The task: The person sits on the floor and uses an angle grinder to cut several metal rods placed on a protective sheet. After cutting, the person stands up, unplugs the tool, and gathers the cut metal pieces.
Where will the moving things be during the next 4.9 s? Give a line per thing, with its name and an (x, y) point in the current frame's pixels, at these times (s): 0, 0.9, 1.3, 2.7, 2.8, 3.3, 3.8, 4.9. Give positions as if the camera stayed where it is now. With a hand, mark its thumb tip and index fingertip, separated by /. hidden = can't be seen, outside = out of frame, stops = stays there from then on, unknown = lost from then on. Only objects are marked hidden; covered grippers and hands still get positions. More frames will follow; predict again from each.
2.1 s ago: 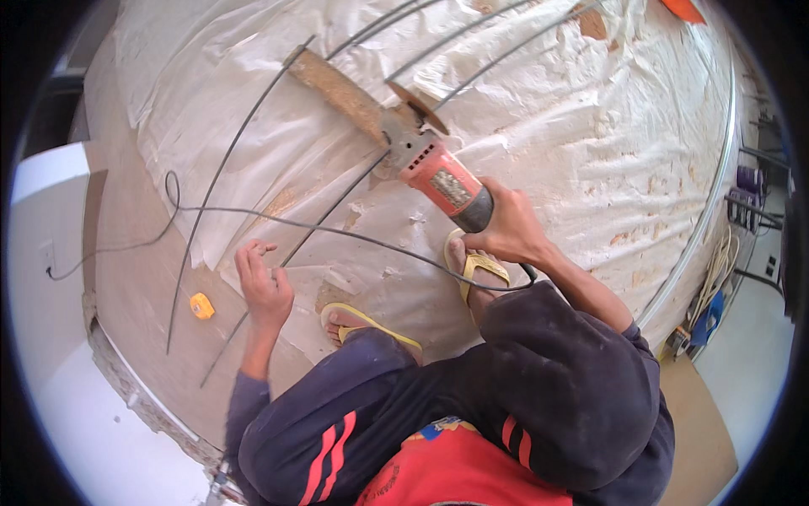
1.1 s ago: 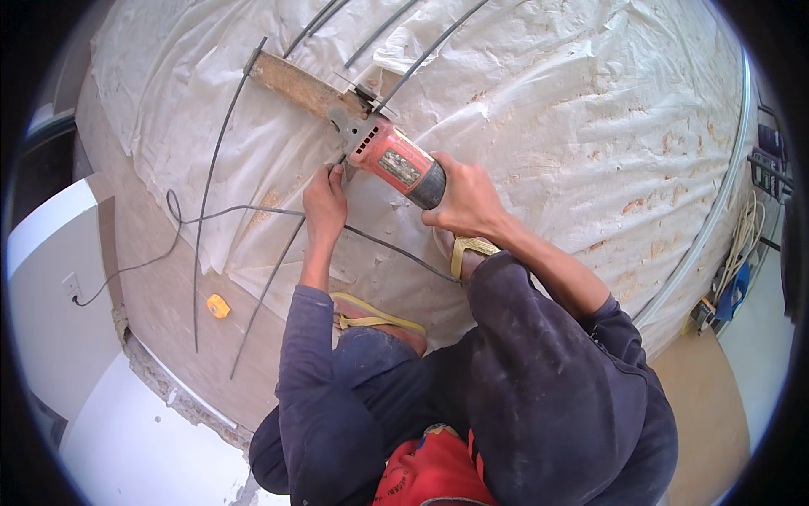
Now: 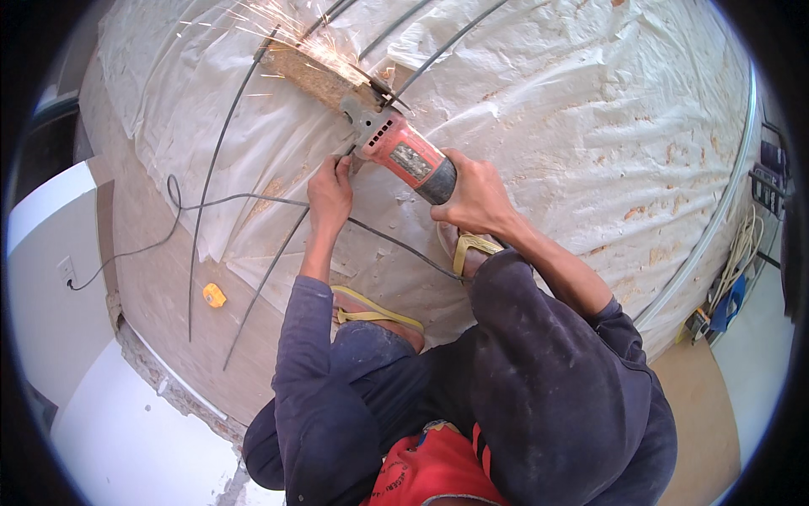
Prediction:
red angle grinder: (402, 149) (403, 148) (471, 133) (477, 146) (480, 143) (516, 145) (530, 135) (506, 135)
long U-bent metal rod: (421, 70) (423, 67) (400, 89) (409, 98) (407, 102) (439, 86) (445, 98) (402, 96)
left hand: (345, 158)/(343, 162) (348, 158)/(345, 163) (350, 157)/(345, 166) (340, 191)/(330, 206) (337, 186)/(324, 199) outside outside (346, 130)/(336, 116)
right hand: (438, 206)/(441, 159) (442, 205)/(442, 158) (486, 218)/(492, 169) (504, 229)/(506, 178) (506, 232)/(508, 177) (514, 230)/(524, 182) (521, 221)/(533, 179) (506, 226)/(516, 180)

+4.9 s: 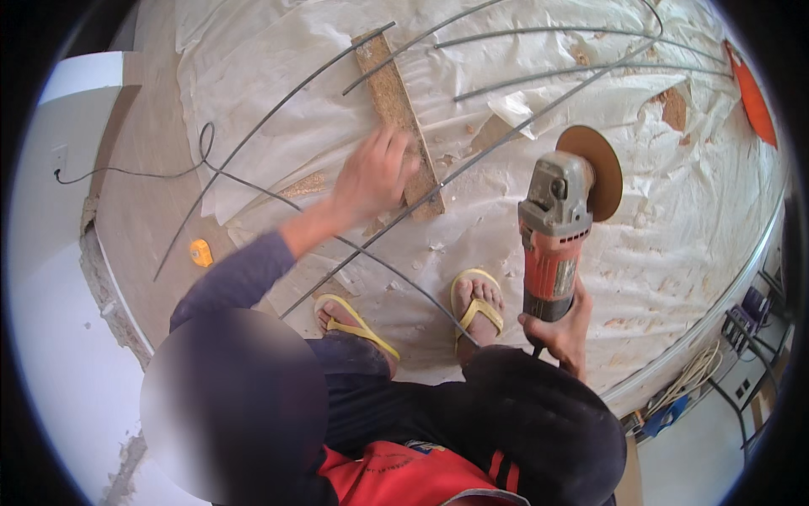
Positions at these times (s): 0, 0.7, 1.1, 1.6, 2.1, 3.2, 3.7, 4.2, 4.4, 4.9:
red angle grinder: (554, 238) (531, 236) (521, 236) (528, 222) (521, 229) (517, 243) (490, 236) (445, 218) stops
long U-bent metal rod: (478, 157) (474, 152) (476, 171) (474, 173) (474, 171) (483, 168) (546, 161) (496, 161) (492, 161) (490, 160)
left hand: (413, 164)/(408, 145) (352, 223)/(356, 214) (364, 203)/(369, 195) (385, 197)/(377, 189) (374, 201)/(360, 203) (419, 187)/(413, 177) (418, 187)/(409, 183) (397, 189)/(386, 187) (395, 189)/(388, 185) (400, 189)/(381, 193)
right hand: (523, 315)/(543, 277) (505, 318)/(527, 276) (498, 320)/(519, 275) (511, 307)/(526, 264) (505, 308)/(523, 267) (496, 327)/(519, 287) (482, 309)/(504, 270) (446, 283)/(474, 243) (446, 285)/(473, 247) (450, 287)/(471, 249)

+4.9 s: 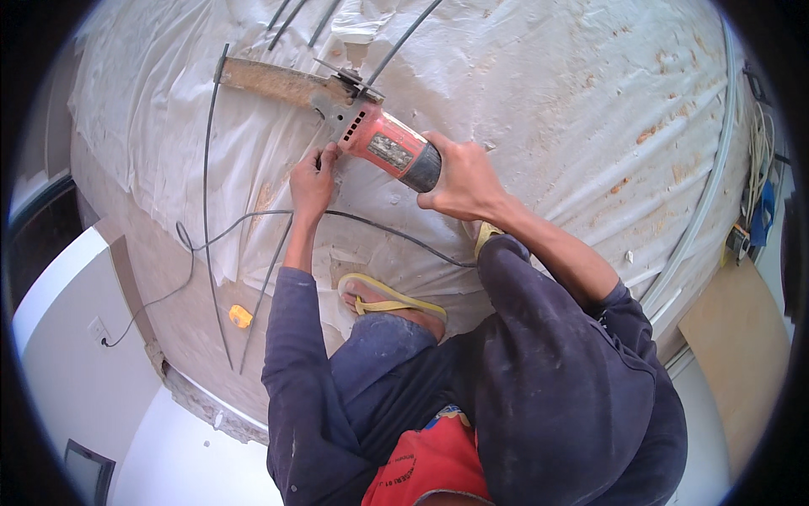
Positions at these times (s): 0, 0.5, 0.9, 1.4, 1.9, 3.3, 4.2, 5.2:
long U-bent metal rod: (384, 63) (385, 63) (386, 63) (393, 58) (393, 55) (395, 53) (399, 45) (399, 44)

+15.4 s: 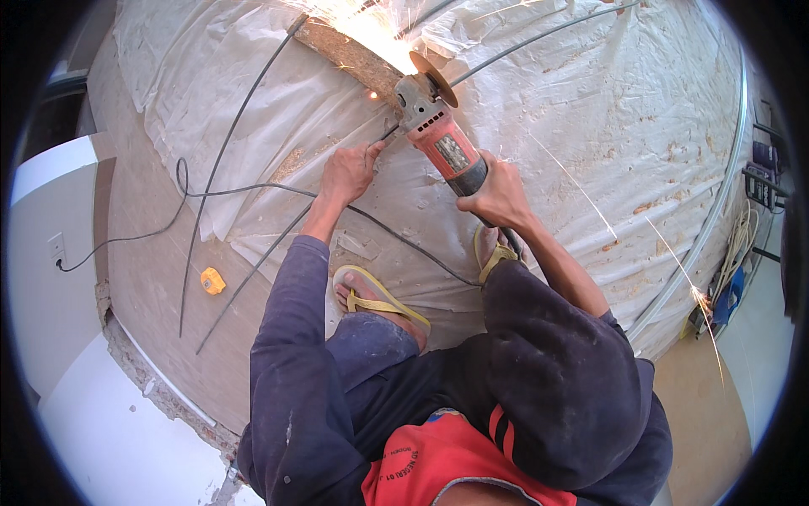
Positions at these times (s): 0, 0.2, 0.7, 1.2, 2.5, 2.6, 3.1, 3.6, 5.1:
red angle grinder: (441, 135) (440, 136) (441, 135) (440, 135) (537, 88) (541, 95) (540, 112) (527, 121) (559, 162)
long U-bent metal rod: (475, 70) (474, 71) (475, 71) (477, 72) (465, 82) stops
left hand: (380, 145)/(367, 158) (380, 145)/(366, 159) (380, 145)/(367, 158) (379, 145)/(367, 157) (549, 207)/(530, 158) (539, 199)/(511, 152) (534, 218)/(522, 156) (514, 209)/(493, 149) (518, 226)/(512, 167)
right hand: (465, 198)/(470, 162) (464, 198)/(470, 161) (464, 198)/(468, 160) (463, 198)/(469, 162) (523, 183)/(525, 139) (513, 177)/(523, 136) (534, 184)/(513, 154) (562, 133)/(502, 127) (524, 192)/(519, 176)

